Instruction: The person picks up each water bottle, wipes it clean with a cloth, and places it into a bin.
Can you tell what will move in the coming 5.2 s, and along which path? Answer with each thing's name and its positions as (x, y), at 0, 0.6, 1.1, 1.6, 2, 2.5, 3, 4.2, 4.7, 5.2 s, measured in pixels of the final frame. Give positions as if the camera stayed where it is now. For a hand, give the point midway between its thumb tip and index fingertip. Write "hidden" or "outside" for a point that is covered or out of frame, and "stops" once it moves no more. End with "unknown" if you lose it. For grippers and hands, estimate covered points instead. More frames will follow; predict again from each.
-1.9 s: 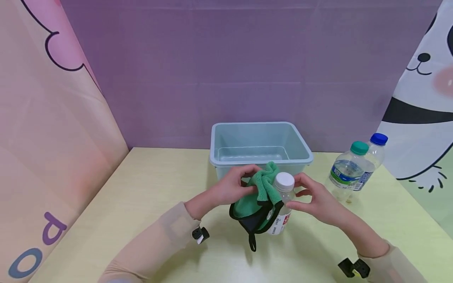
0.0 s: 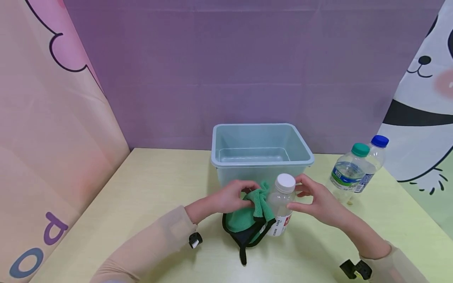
green cloth with black trim: (249, 215) (250, 214) (259, 201) (253, 210) (246, 219) (255, 206) (257, 204) (257, 206) (243, 206) (231, 205)
left hand: (252, 198) (252, 197) (259, 181) (253, 193) (251, 202) (255, 187) (257, 185) (256, 187) (241, 187) (229, 187)

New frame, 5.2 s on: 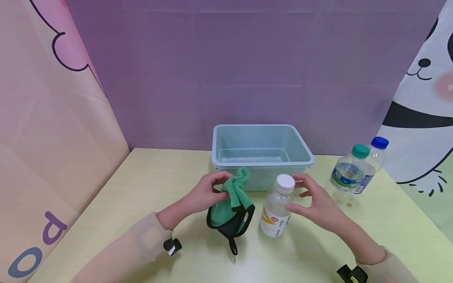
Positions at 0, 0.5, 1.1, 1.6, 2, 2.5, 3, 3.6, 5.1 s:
green cloth with black trim: (231, 205) (228, 205) (223, 205) (228, 204) (232, 203) (244, 196) (256, 201) (245, 219) (247, 218)
left hand: (230, 187) (226, 188) (221, 188) (226, 187) (230, 187) (244, 182) (256, 183) (250, 202) (251, 199)

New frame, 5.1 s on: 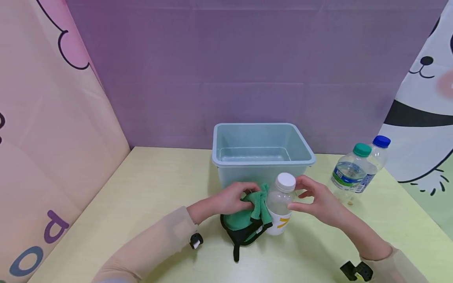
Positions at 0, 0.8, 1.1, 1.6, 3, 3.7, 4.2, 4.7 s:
green cloth with black trim: (247, 217) (258, 199) (252, 209) (248, 217) (245, 218) (253, 202) (246, 201) (227, 204)
left hand: (251, 199) (258, 181) (252, 191) (251, 199) (251, 198) (255, 183) (247, 184) (228, 186)

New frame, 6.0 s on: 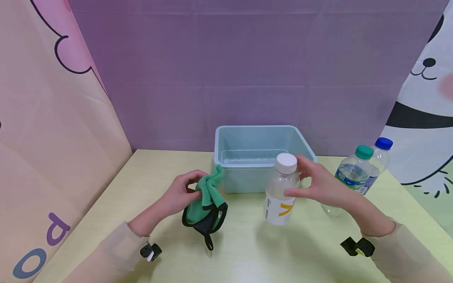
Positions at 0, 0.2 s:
small bottle with white cap: (282, 190) (282, 178)
right hand: (276, 176) (275, 164)

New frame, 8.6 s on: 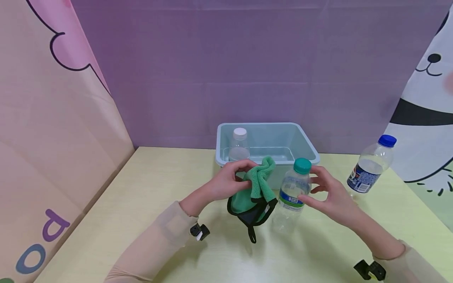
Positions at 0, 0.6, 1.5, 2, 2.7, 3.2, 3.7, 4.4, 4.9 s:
green cloth with black trim: (253, 194) (265, 188) (259, 214) (269, 192) (262, 212) (264, 208) (274, 190) (259, 215) (269, 195)
left hand: (251, 176) (267, 171) (261, 196) (269, 173) (262, 194) (264, 190) (272, 171) (261, 197) (268, 176)

